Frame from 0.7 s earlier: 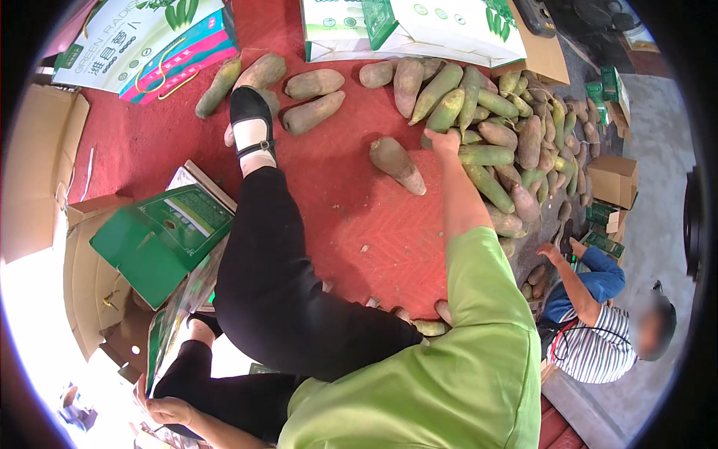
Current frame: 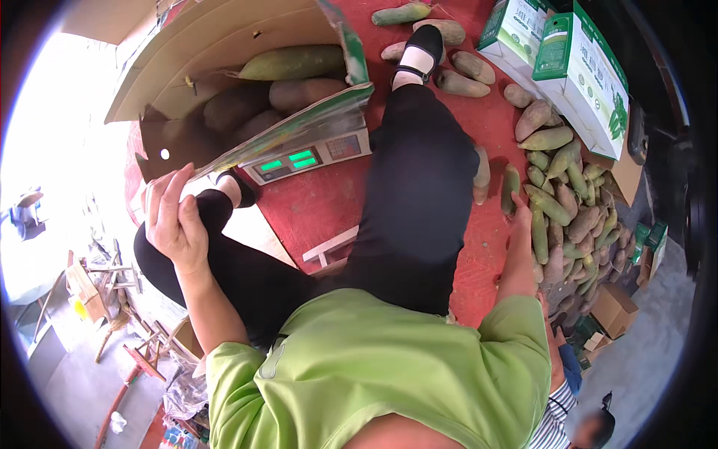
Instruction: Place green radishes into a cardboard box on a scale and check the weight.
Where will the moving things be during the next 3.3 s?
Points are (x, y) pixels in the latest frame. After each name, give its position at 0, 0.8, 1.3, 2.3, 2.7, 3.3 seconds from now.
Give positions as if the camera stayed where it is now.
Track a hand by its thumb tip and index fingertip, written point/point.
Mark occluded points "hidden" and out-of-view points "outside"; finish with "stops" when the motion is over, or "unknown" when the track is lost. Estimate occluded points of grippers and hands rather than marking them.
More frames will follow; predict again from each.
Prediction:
green radish: (510, 189) hidden hidden (215, 130) stops
open cardboard box with green printed flaps: (245, 95) (210, 97) (211, 89) (213, 112) (221, 117) (248, 88)
left hand: (193, 186)/(187, 167) (222, 222)/(200, 185) (220, 223)/(200, 186) (204, 194)/(194, 174) (186, 194)/(180, 174) (78, 205)/(88, 174)
right hand: (512, 191)/(509, 197) (495, 194)/(493, 196) (495, 188)/(495, 190) (234, 42)/outside (380, 13)/(379, 1) (366, 42)/(364, 31)

